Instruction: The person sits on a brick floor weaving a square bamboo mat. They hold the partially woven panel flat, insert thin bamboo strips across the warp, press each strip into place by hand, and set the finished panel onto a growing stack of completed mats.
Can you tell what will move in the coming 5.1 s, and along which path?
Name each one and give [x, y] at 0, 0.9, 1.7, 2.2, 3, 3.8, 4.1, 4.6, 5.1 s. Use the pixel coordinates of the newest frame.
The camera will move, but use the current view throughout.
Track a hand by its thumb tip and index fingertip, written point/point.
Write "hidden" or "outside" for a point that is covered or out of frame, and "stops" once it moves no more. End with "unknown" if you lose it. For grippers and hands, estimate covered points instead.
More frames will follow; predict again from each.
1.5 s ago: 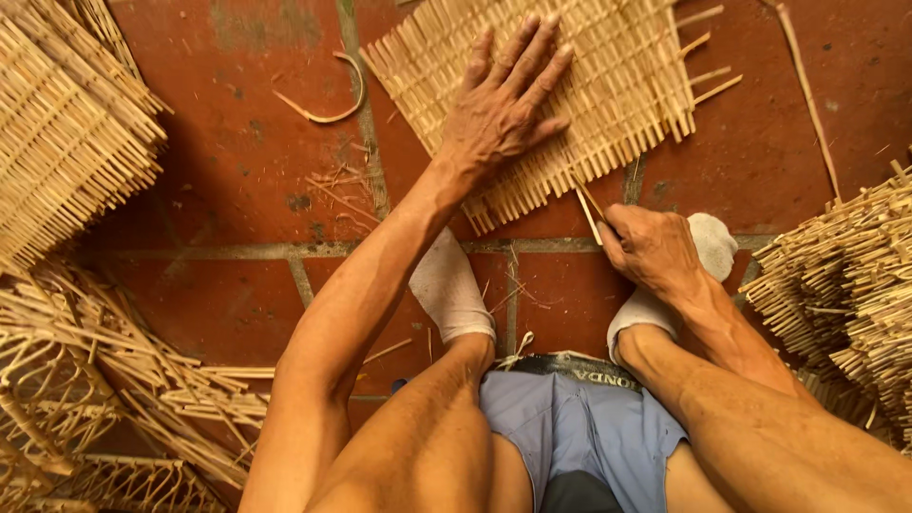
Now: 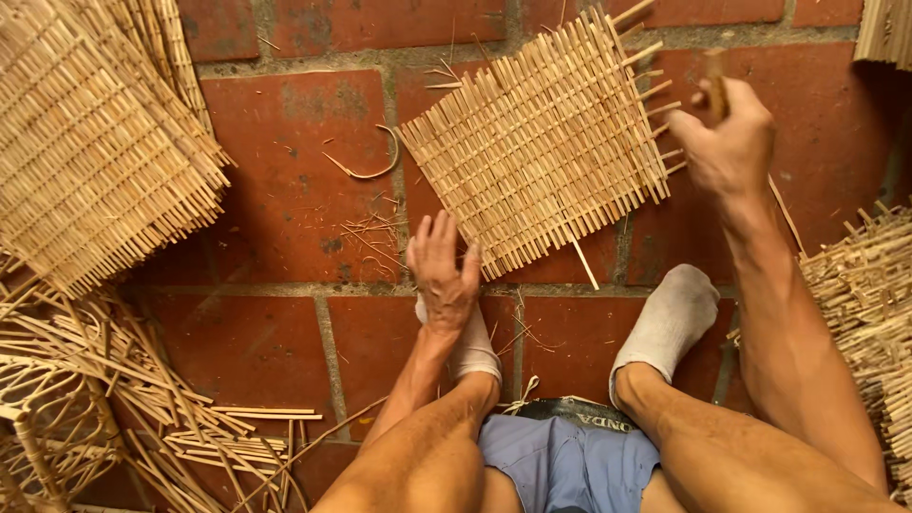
woven bamboo mat with protruding strips: [534, 150] [597, 147] [870, 314] stops
square woven bamboo mat: [93, 157] [93, 157] [93, 157] [21, 137] [6, 133] [549, 149] [522, 111] [526, 155] [545, 173]
flat bamboo stick tool: [715, 86] [782, 182] outside [680, 190] [635, 214] [897, 99] [743, 146] [660, 166] [700, 171]
left hand: [469, 245]/[446, 217] [419, 247]/[421, 221] [399, 244]/[394, 216] [43, 213]/[6, 201] outside [419, 213]/[427, 175] [401, 187]/[419, 148] [442, 178]/[415, 141] [462, 192]/[444, 160]
right hand: [681, 116]/[693, 109] [767, 220]/[782, 225] outside [674, 192]/[664, 188] [611, 218]/[608, 212] [903, 97]/[798, 89] [709, 151]/[707, 143] [645, 182]/[649, 163] [684, 178]/[678, 179]

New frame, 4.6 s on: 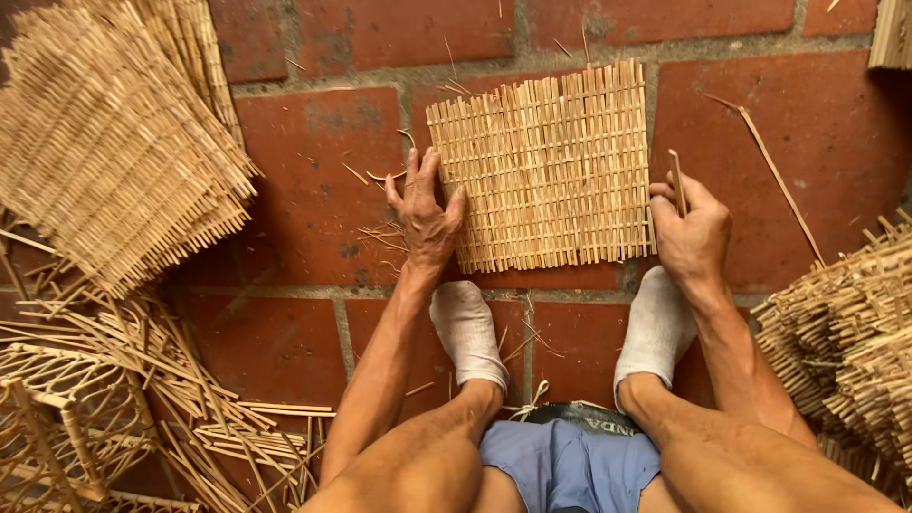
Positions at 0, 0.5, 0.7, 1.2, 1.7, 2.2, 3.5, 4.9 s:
square woven bamboo mat: [542, 171] [560, 190] stops
flat bamboo stick tool: [677, 182] [717, 188] [719, 83] [662, 66] [570, 93] [563, 70] [501, 93] [637, 72]
curved thin bamboo strip: [396, 174] [405, 190] [515, 153] [496, 194] [503, 241] stops
left hand: [460, 191]/[435, 157] [479, 205]/[462, 175] [562, 219]/[555, 186] [496, 218]/[474, 184] [609, 262]/[604, 195] [613, 256]/[604, 191] [612, 250]/[613, 186] [647, 264]/[651, 191]
right hand: [661, 198]/[666, 179] [701, 195]/[695, 196] [724, 106]/[695, 125] [644, 21]/[648, 41] [569, 32]/[574, 64] [558, 26]/[568, 49] [498, 54]/[509, 71] [646, 29]/[644, 46]

